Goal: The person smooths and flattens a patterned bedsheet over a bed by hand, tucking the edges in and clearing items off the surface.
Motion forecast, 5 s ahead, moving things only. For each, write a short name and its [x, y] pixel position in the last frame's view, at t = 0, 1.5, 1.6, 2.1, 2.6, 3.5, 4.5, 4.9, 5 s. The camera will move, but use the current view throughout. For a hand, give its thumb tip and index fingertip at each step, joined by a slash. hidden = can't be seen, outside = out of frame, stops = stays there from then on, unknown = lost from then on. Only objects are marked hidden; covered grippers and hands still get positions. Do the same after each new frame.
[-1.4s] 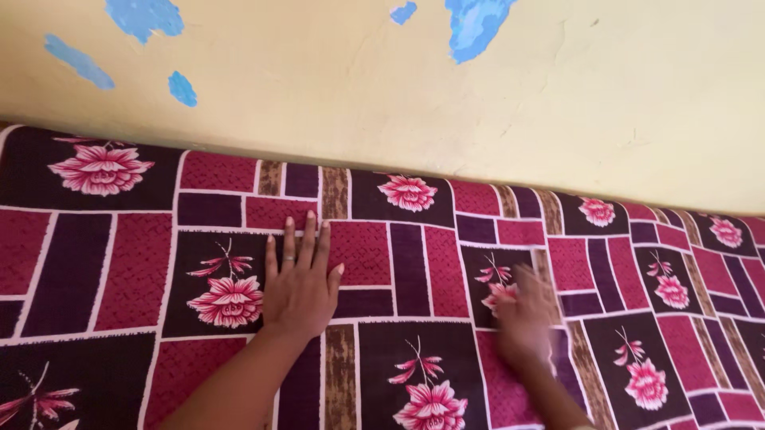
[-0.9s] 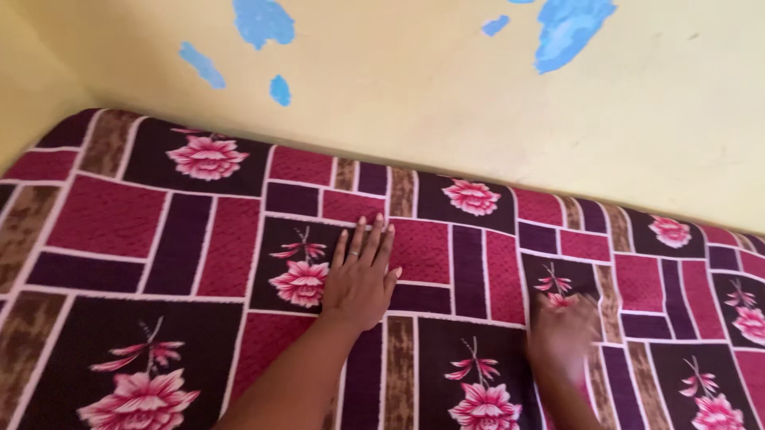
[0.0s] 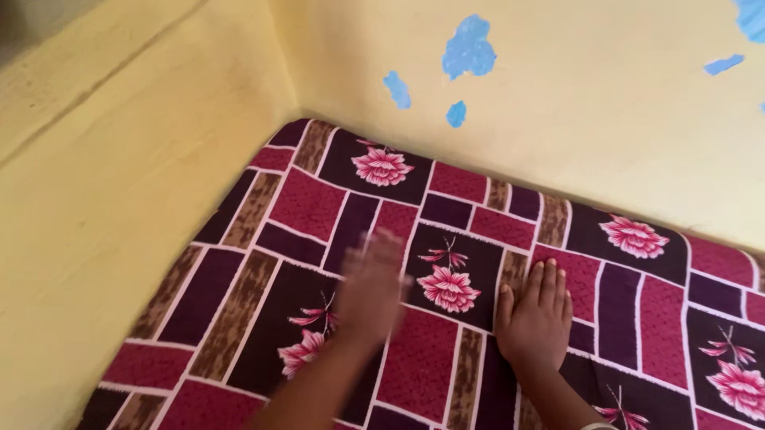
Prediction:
maroon floral patchwork bedsheet: [418, 305] [415, 354] [418, 353] [418, 333] [417, 330] [436, 346] [439, 384] [412, 387] [408, 390]
left hand: [383, 277]/[381, 240] [386, 370]/[369, 318] [397, 372]/[381, 320] [367, 329]/[342, 300] [407, 342]/[375, 307] [466, 328]/[446, 286] [435, 359]/[407, 317] [267, 429]/[235, 392] [266, 427]/[237, 391]
right hand: [509, 287]/[544, 263] [505, 290]/[538, 262] [504, 290]/[538, 261] [506, 290]/[539, 262] [505, 287]/[538, 259] [504, 295]/[525, 263] [497, 302]/[518, 267] [287, 403]/[292, 346] outside/[256, 383]

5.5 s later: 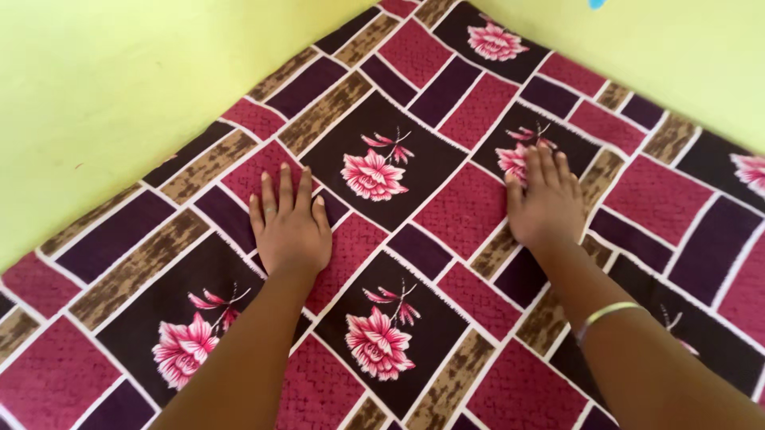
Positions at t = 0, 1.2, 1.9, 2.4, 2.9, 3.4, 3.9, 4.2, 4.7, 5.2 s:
maroon floral patchwork bedsheet: [424, 245] [379, 226] [386, 223] [340, 241] [307, 256] [321, 255] [276, 279] [250, 284] [160, 339] [43, 428]
left hand: [320, 200]/[302, 168] [169, 282]/[112, 253] [122, 275]/[65, 248] [195, 269]/[157, 232] [239, 285]/[192, 249] outside [173, 353]/[125, 323] [169, 358]/[117, 327] [151, 378]/[103, 338] outside
right hand: [503, 176]/[527, 144] [291, 196]/[325, 156] [305, 196]/[333, 158] [308, 199]/[335, 162] [307, 196]/[332, 158] [157, 294]/[173, 231] [165, 292]/[175, 235] [164, 293]/[168, 236] [154, 300]/[149, 247] [168, 292]/[175, 244]

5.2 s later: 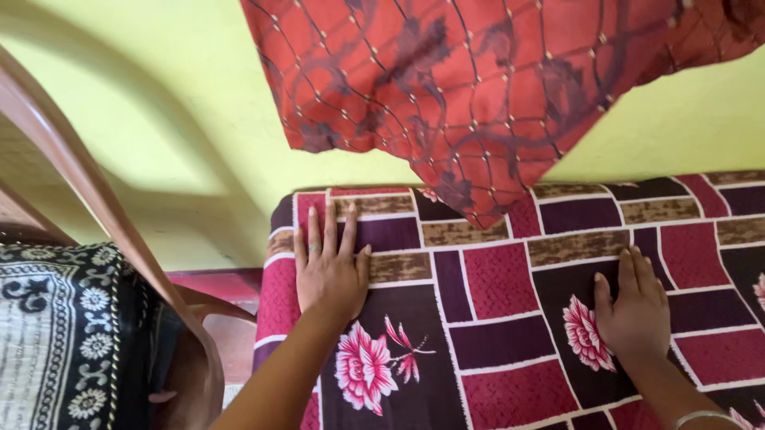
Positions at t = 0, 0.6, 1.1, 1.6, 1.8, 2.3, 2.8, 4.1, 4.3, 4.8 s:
maroon floral patchwork bedsheet: [514, 311] [522, 331] [497, 353] [480, 364] [474, 367] [485, 376] [487, 389] [500, 402] [506, 409] [528, 406]
left hand: [371, 245]/[354, 202] [362, 257]/[350, 215] [374, 312]/[358, 262] [301, 345]/[283, 301] [262, 367]/[252, 335] [280, 345]/[261, 356] [274, 357]/[303, 362] outside outside/[278, 419] [277, 385]/[281, 379]
right hand: [602, 280]/[630, 253] [407, 325]/[416, 284] [566, 366]/[614, 355] [358, 367]/[370, 317] [357, 369]/[367, 319] [357, 369]/[369, 322] [360, 373]/[371, 326] stops

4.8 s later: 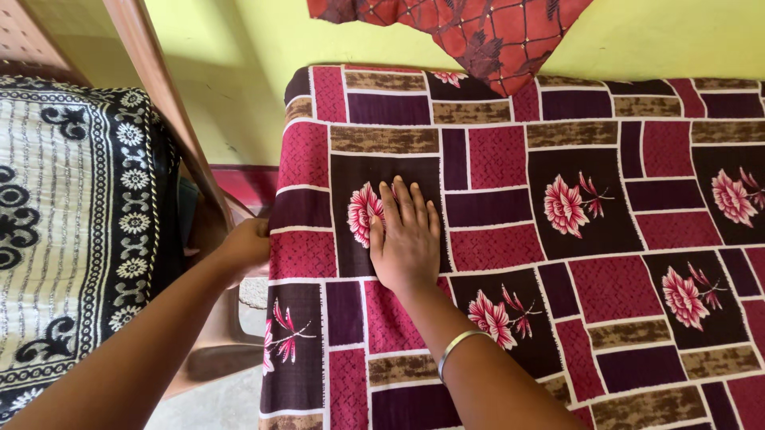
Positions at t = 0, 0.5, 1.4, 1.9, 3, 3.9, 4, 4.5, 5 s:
maroon floral patchwork bedsheet: [514, 251] [500, 251] [512, 236] [563, 263] [509, 256] [515, 220] [523, 229] [519, 217] [547, 231]
left hand: [294, 240]/[296, 240] [257, 179]/[320, 201] [352, 195]/[340, 155] [433, 286]/[430, 236] [422, 230]/[416, 184] [438, 199]/[425, 154] [393, 169]/[370, 127] [475, 235]/[479, 184] [368, 143]/[340, 91]
right hand: [377, 219]/[387, 185] [376, 217]/[387, 184] [503, 273]/[521, 239] [417, 281]/[444, 248] [458, 232]/[482, 200] [498, 236]/[528, 213] stops

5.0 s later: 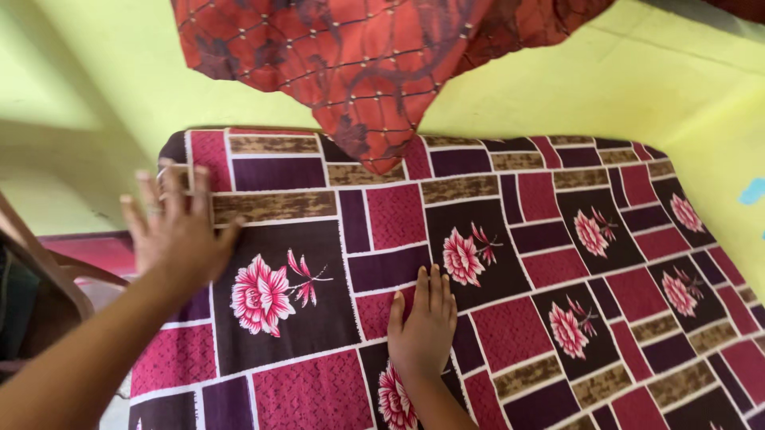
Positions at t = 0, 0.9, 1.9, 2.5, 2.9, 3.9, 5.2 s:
maroon floral patchwork bedsheet: [442, 293] [468, 307] [552, 337] [583, 308] [624, 314] [604, 334] [505, 344]
left hand: [253, 216]/[216, 162] [334, 259]/[308, 203] [542, 340]/[535, 294] [550, 341]/[555, 300] [553, 343]/[561, 302] [629, 406]/[631, 356] outside
right hand: [400, 294]/[426, 269] [401, 293]/[423, 264] [578, 364]/[578, 345] [712, 378]/[725, 354] [573, 327]/[575, 293] [644, 368]/[651, 337] [561, 350]/[576, 316]

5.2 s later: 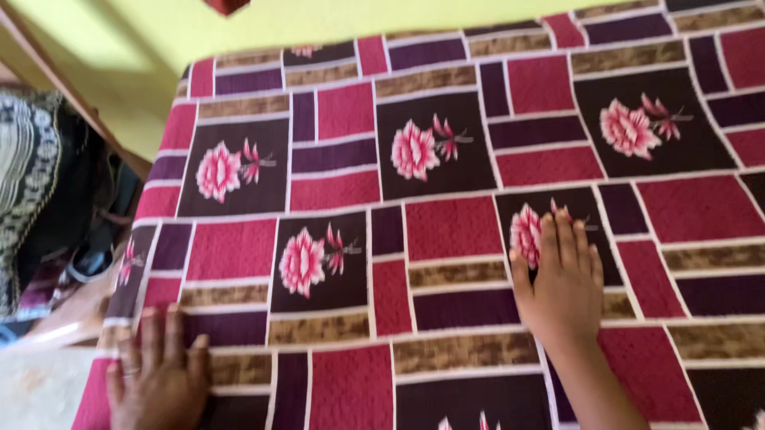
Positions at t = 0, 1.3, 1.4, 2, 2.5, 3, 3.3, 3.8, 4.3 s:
maroon floral patchwork bedsheet: [442, 239] [362, 275] [354, 274] [369, 306] [312, 335] [305, 361] [299, 373] [243, 407] [291, 423]
left hand: [210, 350]/[200, 326] [168, 357]/[135, 316] [163, 360]/[133, 316] [169, 359]/[148, 315] [137, 359]/[117, 320] [106, 392]/[98, 345] [93, 382]/[68, 348] outside outside/[54, 397]
right hand: [516, 253]/[550, 216] [253, 277]/[275, 233] [181, 299]/[203, 256] [508, 382]/[555, 354] [228, 330]/[276, 287] [347, 394]/[405, 366] [233, 411]/[282, 373] outside/[251, 408] outside

